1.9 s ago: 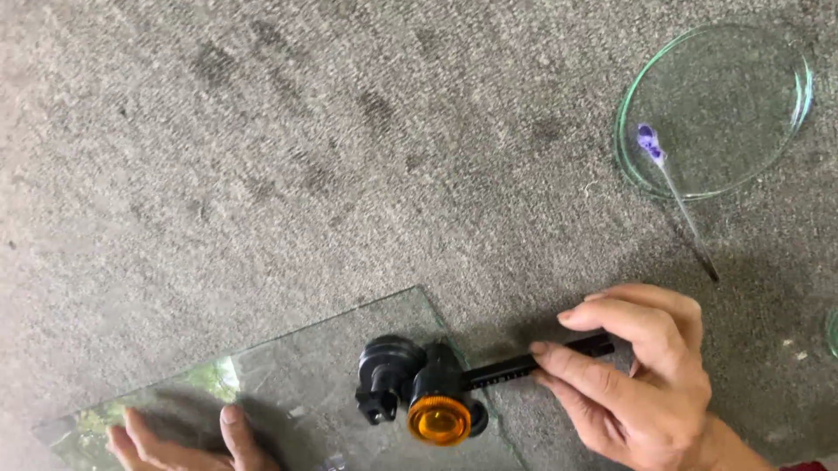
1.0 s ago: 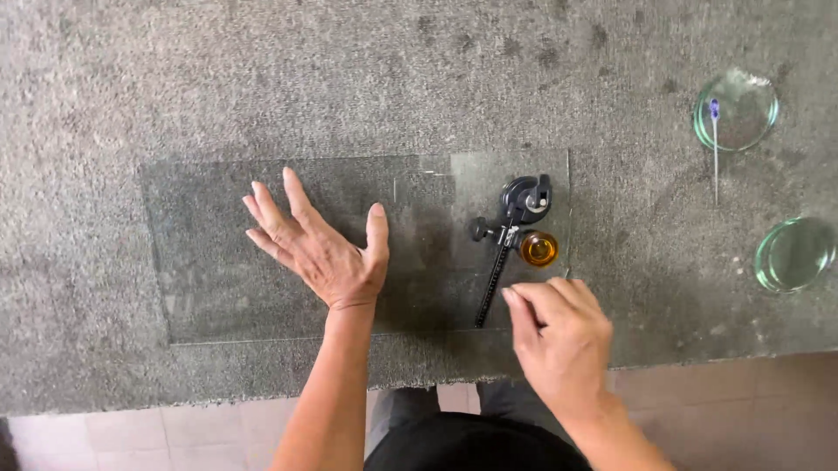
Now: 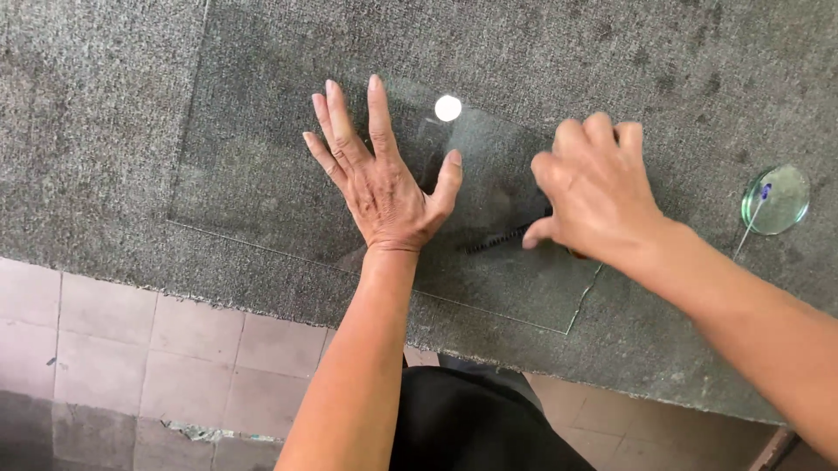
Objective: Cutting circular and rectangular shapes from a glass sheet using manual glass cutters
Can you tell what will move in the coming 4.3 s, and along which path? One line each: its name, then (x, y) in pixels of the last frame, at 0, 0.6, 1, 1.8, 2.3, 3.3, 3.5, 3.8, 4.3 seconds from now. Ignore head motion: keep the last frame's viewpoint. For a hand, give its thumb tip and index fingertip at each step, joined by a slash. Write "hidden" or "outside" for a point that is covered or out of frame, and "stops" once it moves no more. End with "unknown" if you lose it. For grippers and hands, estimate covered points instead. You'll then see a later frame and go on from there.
black circle glass cutter with orange knob: (530, 228) (620, 182) (632, 204) (617, 228) (611, 223) (667, 138) (629, 47) (574, 76) (579, 82)
yellow-handled pen glass cutter: hidden outside outside outside outside (796, 334) (805, 330) (650, 293) (610, 253)
left hand: (459, 151)/(373, 84) (459, 149)/(377, 81) (467, 149)/(385, 79) (455, 164)/(386, 81) (578, 251)/(601, 179) (643, 149)/(645, 131) (602, 67)/(593, 42) (539, 103)/(540, 10) (455, 178)/(401, 118)
right hand: (527, 246)/(562, 183) (619, 157)/(711, 123) (657, 200)/(735, 201) (640, 237)/(695, 256) (628, 214)/(658, 180) (782, 347)/(803, 353) (795, 349)/(796, 352) (656, 317)/(664, 306) (624, 276)/(629, 266)

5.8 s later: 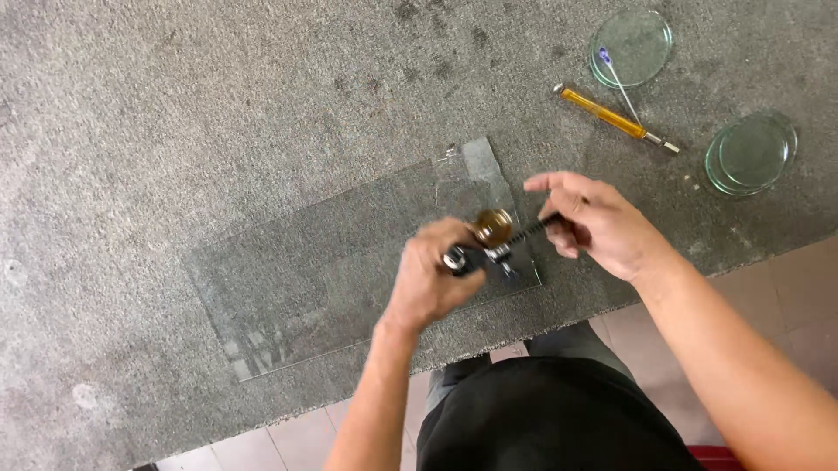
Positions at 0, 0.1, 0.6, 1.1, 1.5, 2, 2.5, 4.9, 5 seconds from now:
black circle glass cutter with orange knob: (495, 249) (513, 270) (523, 265) (525, 268) (524, 268) (519, 272) (523, 268) hidden (517, 257)
left hand: (481, 273)/(482, 258) (501, 292)/(496, 276) (496, 290)/(489, 243) (503, 292)/(493, 245) (510, 278)/(475, 250) (497, 283)/(473, 254) (516, 286)/(475, 247) (476, 227)/(466, 233) (472, 255)/(447, 230)
right hand: (551, 190)/(531, 190) (559, 226)/(560, 238) (585, 239)/(587, 247) (590, 248)/(591, 251) (591, 240)/(592, 242) (598, 251)/(588, 249) (594, 237)/(588, 238) (503, 241)/(527, 223) (512, 245)/(532, 245)

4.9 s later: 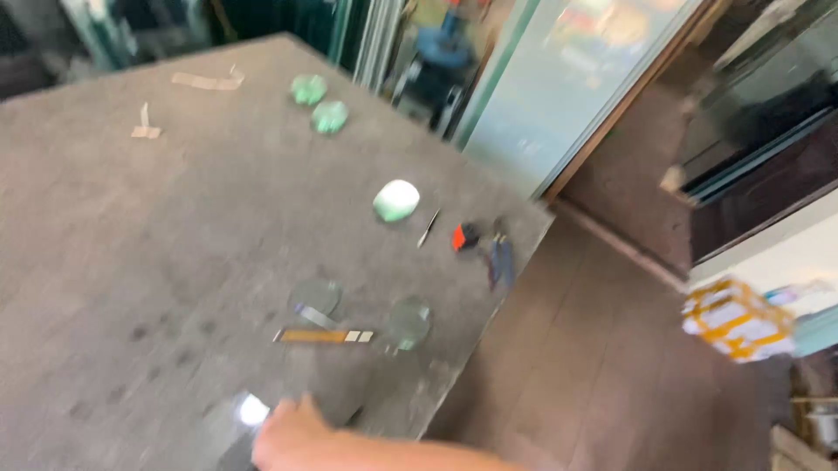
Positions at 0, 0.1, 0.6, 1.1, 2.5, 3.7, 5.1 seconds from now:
black circle glass cutter with orange knob: hidden (304, 468) (318, 451) (318, 451) (318, 451) (318, 451) (326, 457)
thin swab with purple tip: (318, 318) (318, 318) (318, 318) (339, 308) outside (346, 299) (344, 302)
left hand: (276, 470)/outside outside outside outside outside outside outside
right hand: (268, 454)/(291, 430) (275, 452)/(296, 444) (371, 319)/(372, 322) (354, 325)/(358, 327) outside (365, 304)/(362, 302) (358, 424)/(366, 418)

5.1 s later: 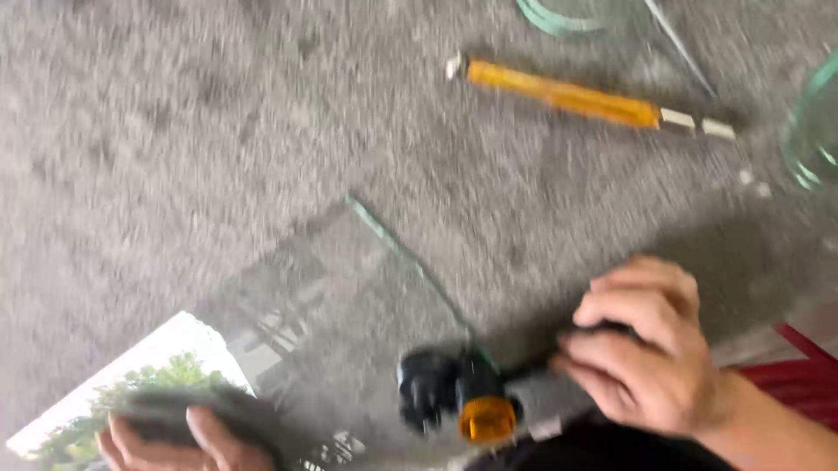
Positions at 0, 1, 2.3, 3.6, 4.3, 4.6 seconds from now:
black circle glass cutter with orange knob: (479, 392) outside (446, 346) (459, 407) (365, 339) (105, 170)
yellow-handled pen glass cutter: (587, 101) (587, 101) (587, 101) (587, 101) (562, 96) (552, 101)
left hand: (200, 409)/(112, 420) (186, 416)/(89, 437) (182, 420)/(73, 445) (454, 380)/(416, 360) (368, 343)/(347, 319) (132, 200)/(89, 180)
right hand: (554, 356)/(571, 350) outside (468, 297)/(501, 247) (410, 396)/(407, 364) (601, 151)/(617, 93) (587, 135)/(607, 114)

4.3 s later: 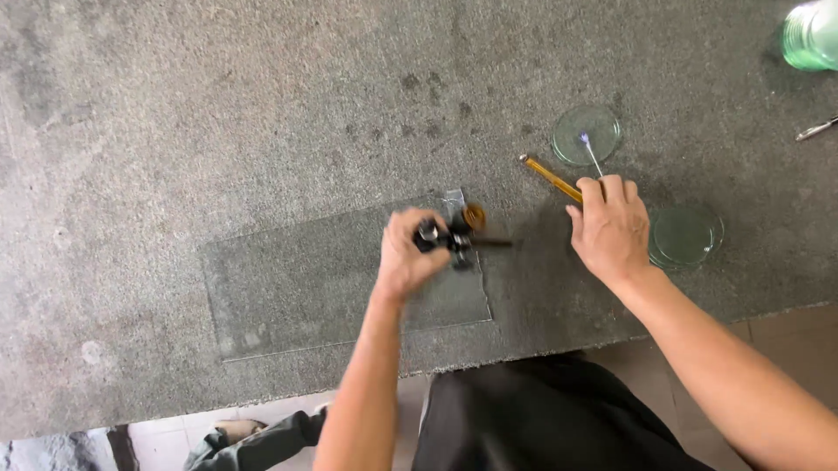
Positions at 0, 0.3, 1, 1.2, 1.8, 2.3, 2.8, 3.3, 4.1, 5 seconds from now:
black circle glass cutter with orange knob: (458, 237) (379, 141) (373, 136) stops
yellow-handled pen glass cutter: (564, 186) (561, 193) (501, 313) (505, 323) (553, 324) (509, 273) (463, 233) (467, 255) (439, 285) (437, 287)
left hand: (446, 254)/(447, 234) (370, 157)/(358, 142) (326, 274)/(283, 263) (327, 271)/(287, 259) (333, 270)/(293, 253) (321, 227)/(273, 219) (325, 224)/(272, 215) (330, 223)/(271, 214) (337, 225)/(271, 214) (339, 222)/(266, 214)
right hand: (574, 211)/(583, 189) (571, 211)/(580, 203) (506, 334)/(513, 326) (507, 346)/(514, 337) (527, 334)/(527, 337) (476, 270)/(477, 262) (424, 224)/(427, 220) (433, 240)/(437, 233) (417, 262)/(422, 269) (415, 263)/(419, 274)

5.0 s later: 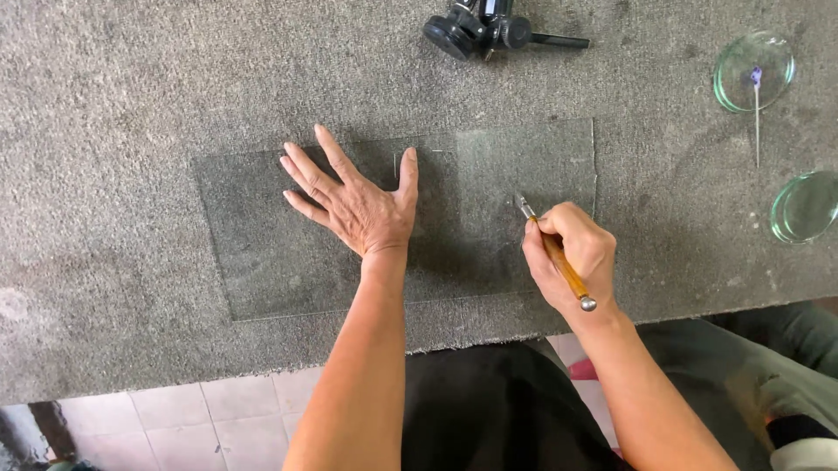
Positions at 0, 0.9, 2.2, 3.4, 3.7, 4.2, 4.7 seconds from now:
yellow-handled pen glass cutter: (555, 253) (573, 333) (615, 251) (563, 182) (568, 177) (566, 189) (648, 261)
left hand: (413, 154)/(316, 129) (411, 151)/(317, 132) (413, 161)/(324, 131) (414, 158)/(320, 128) (413, 158)/(320, 127) (415, 152)/(318, 125) (396, 173)/(317, 157)
right hand: (537, 222)/(544, 236) (548, 299)/(557, 312) (589, 217)/(595, 234) (540, 148)/(547, 160) (543, 149)/(550, 161) (540, 164)/(550, 176) (611, 245)/(616, 231)

